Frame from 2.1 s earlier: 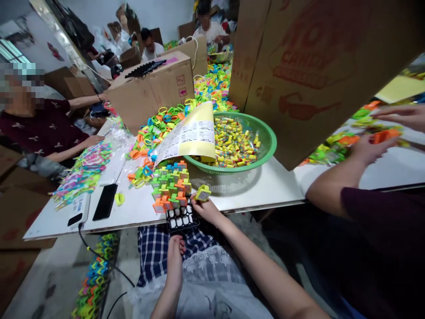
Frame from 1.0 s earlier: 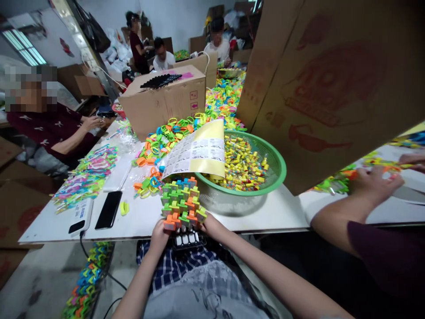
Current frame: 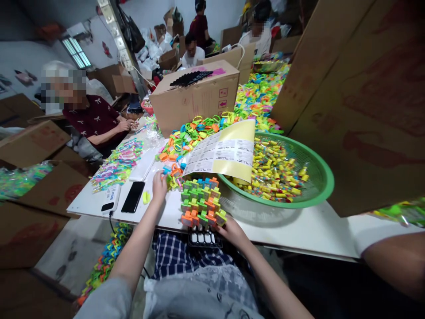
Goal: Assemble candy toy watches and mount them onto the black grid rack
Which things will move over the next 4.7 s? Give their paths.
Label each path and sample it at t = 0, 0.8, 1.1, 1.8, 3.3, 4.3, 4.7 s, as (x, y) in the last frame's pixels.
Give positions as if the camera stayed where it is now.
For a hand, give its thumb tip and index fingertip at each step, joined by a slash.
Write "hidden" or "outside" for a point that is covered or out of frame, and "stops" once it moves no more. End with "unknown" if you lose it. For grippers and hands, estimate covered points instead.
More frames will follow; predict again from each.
black grid rack with toy watches: (203, 217) (202, 213) (202, 212) (199, 218) (196, 235) (197, 233) (198, 227)
yellow toy watch: (221, 217) (221, 213) (221, 210) (218, 212) (214, 227) (217, 228) (218, 223)
blue toy watch: (167, 171) (166, 224) (170, 233) (151, 233) (172, 248) (174, 252) (178, 249)
left hand: (166, 176)/(168, 173) (165, 225)/(169, 222) (175, 240)/(180, 227) (170, 236)/(166, 225) (185, 251)/(181, 246) (184, 250)/(186, 251) (187, 249)/(188, 248)
right hand: (214, 224)/(210, 217) (215, 223)/(210, 217) (216, 221)/(210, 218) (212, 221)/(203, 215) (212, 238)/(205, 234) (212, 243)/(216, 233) (211, 241)/(219, 229)

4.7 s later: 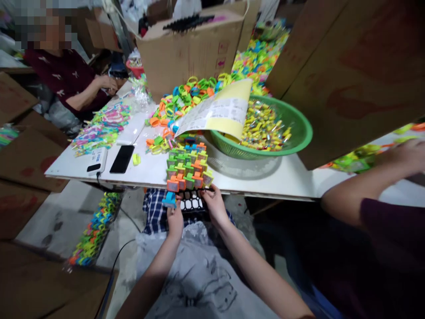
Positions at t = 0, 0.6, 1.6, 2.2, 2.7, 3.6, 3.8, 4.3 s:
black grid rack with toy watches: (189, 181) (202, 168) (201, 170) (197, 166) (199, 166) (202, 169) (202, 170) (178, 184)
yellow toy watch: (208, 176) (224, 160) (224, 160) (221, 160) (222, 159) (223, 159) (223, 159) (192, 174)
blue toy watch: (170, 199) (191, 188) (213, 183) (204, 185) (199, 184) (198, 184) (197, 184) (169, 203)
left hand: (179, 198)/(179, 199) (197, 189)/(197, 188) (196, 201)/(192, 189) (190, 191)/(190, 184) (190, 181)/(196, 180) (197, 189)/(198, 184) (197, 185)/(199, 185) (174, 198)/(172, 200)
right hand: (201, 190)/(208, 184) (219, 173)/(219, 164) (206, 191)/(204, 191) (199, 189)/(197, 191) (197, 190)/(194, 191) (218, 181)/(216, 173) (224, 179)/(221, 175) (198, 193)/(194, 187)

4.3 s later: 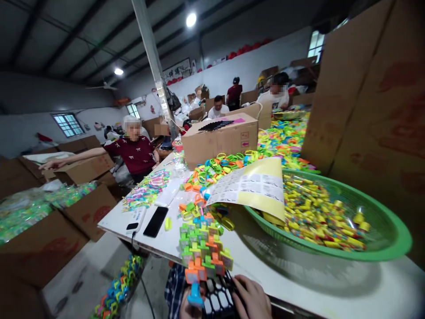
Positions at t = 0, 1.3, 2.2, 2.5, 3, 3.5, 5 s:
black grid rack with toy watches: (209, 269) (196, 236) (193, 239) (193, 235) (193, 234) (193, 232) (197, 234)
yellow toy watch: (226, 259) (212, 225) (210, 227) (211, 226) stops
blue toy watch: (195, 297) (184, 250) (186, 248) (187, 249) stops
green toy watch: hidden (247, 308) (206, 246) (202, 251) (196, 248) hidden (193, 244)
left hand: (202, 290)/(200, 293) (226, 314)/(228, 294) (182, 260)/(184, 248) (185, 251)/(189, 243) (186, 250)/(188, 239) (187, 248)/(192, 239) (191, 259)/(186, 252)
right hand: (236, 293)/(229, 278) (248, 300)/(245, 298) (202, 257)/(197, 253) (197, 256)/(192, 250) (198, 257)/(193, 259) unknown

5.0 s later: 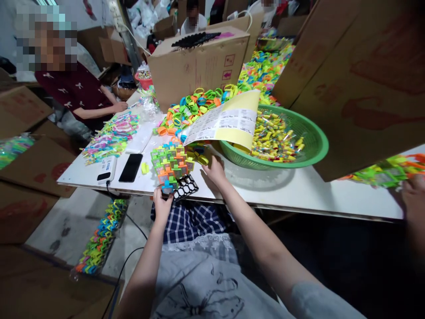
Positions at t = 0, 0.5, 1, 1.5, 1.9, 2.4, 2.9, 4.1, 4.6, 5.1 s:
black grid rack with toy watches: (175, 174) (177, 173) (177, 173) (174, 177) (173, 172) (174, 168) (174, 169) (173, 177) (172, 182) (170, 187)
yellow toy watch: (190, 163) (190, 163) (190, 163) (190, 163) (191, 164) (192, 165) (192, 165) (190, 170) (189, 175) (187, 180)
blue toy watch: (167, 189) (168, 187) (168, 187) (167, 188) hidden hidden hidden (165, 195) (161, 202) (160, 207)
green toy watch: (173, 182) (173, 181) (173, 181) hidden hidden hidden hidden (172, 189) (168, 197) (167, 201)
yellow toy watch: (203, 160) (223, 188) (201, 209) (193, 182) (185, 181) (183, 182) (185, 182) (180, 183) (177, 193) (175, 197)
left hand: (172, 193)/(167, 189) (180, 206)/(177, 203) (185, 220)/(190, 220) (168, 208)/(170, 199) (172, 184)/(177, 176) (178, 179)/(183, 171) (180, 179)/(184, 173) (169, 194)/(167, 195) (169, 200)/(165, 200) (169, 209)/(170, 209)
right hand: (203, 167)/(206, 159) (219, 191)/(220, 190) (199, 224)/(195, 214) (187, 188)/(182, 185) (183, 188)/(182, 191) (180, 191)/(178, 190) (181, 190)/(180, 189) (176, 188)/(175, 189) (207, 157)/(202, 155) (208, 154)/(206, 150)

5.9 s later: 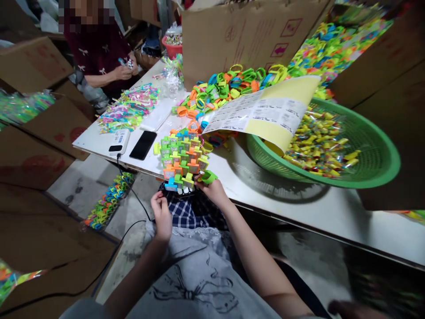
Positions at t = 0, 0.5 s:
green toy watch: (207, 178) (210, 187)
left hand: (164, 196)/(161, 192) (190, 185)/(194, 173)

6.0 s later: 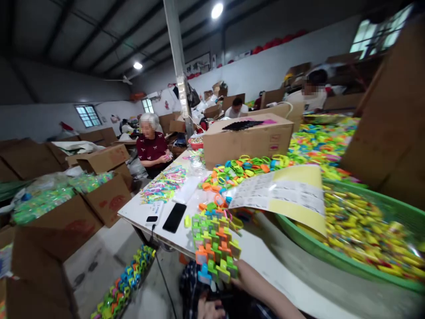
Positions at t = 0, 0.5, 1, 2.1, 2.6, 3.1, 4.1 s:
yellow toy watch: (224, 271) (221, 274) (216, 273) (214, 269) (217, 269) (218, 266) (224, 270)
right hand: (229, 278)/(221, 275) (221, 276)/(217, 273) (254, 266)/(250, 266) (236, 270)/(236, 272) (235, 271)/(227, 265) (236, 273)/(229, 274) (236, 278)/(228, 269)

